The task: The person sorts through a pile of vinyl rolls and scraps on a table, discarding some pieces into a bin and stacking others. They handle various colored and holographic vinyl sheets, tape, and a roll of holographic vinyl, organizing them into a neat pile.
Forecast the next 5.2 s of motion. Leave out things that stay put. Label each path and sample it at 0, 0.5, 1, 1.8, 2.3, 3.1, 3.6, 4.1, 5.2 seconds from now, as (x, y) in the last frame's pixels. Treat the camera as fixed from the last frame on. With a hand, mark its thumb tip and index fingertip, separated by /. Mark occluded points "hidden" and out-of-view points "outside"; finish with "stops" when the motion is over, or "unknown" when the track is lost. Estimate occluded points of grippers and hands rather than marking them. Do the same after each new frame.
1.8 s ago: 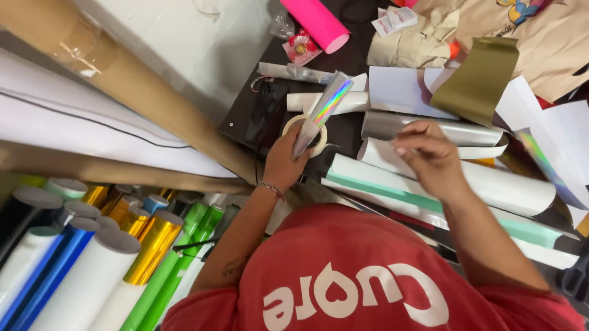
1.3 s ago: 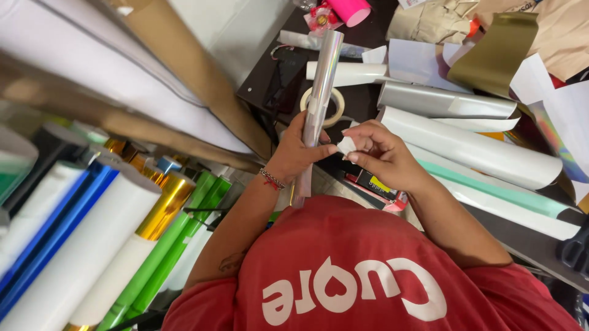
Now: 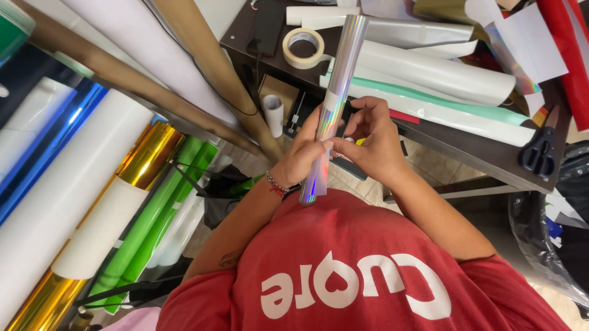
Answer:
holographic vinyl roll: (333, 109) (432, 135) (440, 148) (359, 169) (212, 263) (206, 285) hidden hidden hidden
small piece of masking tape: (325, 144) (421, 168) (431, 178) (361, 198) hidden hidden hidden hidden hidden
curled mint green vinyl sheet: (428, 106) (428, 106) (428, 106) (428, 106) (428, 106) (428, 106) (428, 106) (428, 106) (430, 119)
left hand: (334, 141)/(330, 102) (429, 161)/(431, 127) (437, 156)/(449, 163) (351, 188)/(374, 195) (243, 283)/(228, 276) (218, 282)/(219, 284) (195, 270)/(197, 268) (241, 272)/(238, 267) (410, 106)/(415, 95)
right hand: (328, 144)/(354, 106) (417, 176)/(425, 154) (430, 182)/(439, 159) (360, 184)/(356, 169) (284, 248)/(280, 232) (261, 258)/(271, 249) (285, 258)/(290, 251) (338, 247)/(341, 240) (434, 148)/(437, 145)

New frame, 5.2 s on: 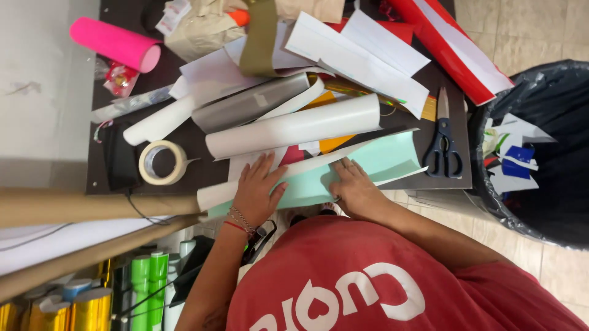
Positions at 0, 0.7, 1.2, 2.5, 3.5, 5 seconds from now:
curled mint green vinyl sheet: (313, 178) (284, 175) (341, 155) stops
large rolled white vinyl sheet: (294, 127) (286, 133) (295, 150) (298, 135) (298, 135) (332, 131)
narrow gold vinyl strip with white backing: (296, 101) (296, 101) (296, 101) (340, 99) outside hidden
left hand: (283, 183)/(285, 166) (284, 176)/(281, 161) (286, 172)/(274, 144) (274, 135)/(273, 127) (305, 154)/(310, 140) (288, 176)/(287, 135)
right hand: (336, 198)/(336, 194) (331, 143)/(323, 111) (336, 139)/(325, 132) (369, 93)/(377, 83) outside (366, 115)/(415, 100)

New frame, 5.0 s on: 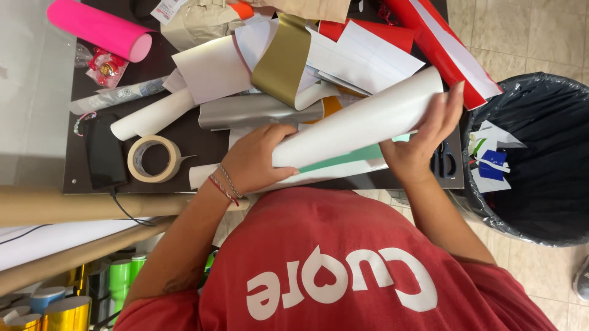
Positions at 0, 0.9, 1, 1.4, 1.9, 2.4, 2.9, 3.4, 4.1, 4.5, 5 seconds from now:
large rolled white vinyl sheet: (345, 127) (300, 144) (291, 162) (280, 174) (248, 185) (216, 178) (216, 180) (246, 165) (235, 148) stops
long holographic vinyl strip: (350, 67) (350, 67) (350, 67) (350, 67) (350, 67) (354, 81) (383, 61) (349, 76) (310, 94) (356, 59) (394, 116)
short holographic sheet with white backing: (379, 52) (379, 52) (379, 52) (379, 52) (379, 52) (379, 52) (379, 52) (379, 52) (358, 120) (325, 135) (323, 153)
left hand: (295, 173)/(294, 131) (280, 183)/(275, 189) (276, 193)/(269, 199) (262, 211)/(252, 216) (213, 233)/(223, 235) (183, 225)/(166, 238) (191, 221)/(184, 220) (237, 196)/(229, 193) (305, 139)/(305, 151) (293, 167)/(302, 166) (279, 173)/(290, 158)
right hand: (377, 113)/(429, 98) (389, 157)/(396, 137) (392, 171)/(392, 153) (393, 161)/(382, 156) (357, 181)/(345, 157) (420, 103)/(410, 92) (453, 83)/(445, 68) (391, 95)/(392, 90) (390, 159)/(393, 143) (457, 125)/(526, 92) (492, 95)/(509, 88)

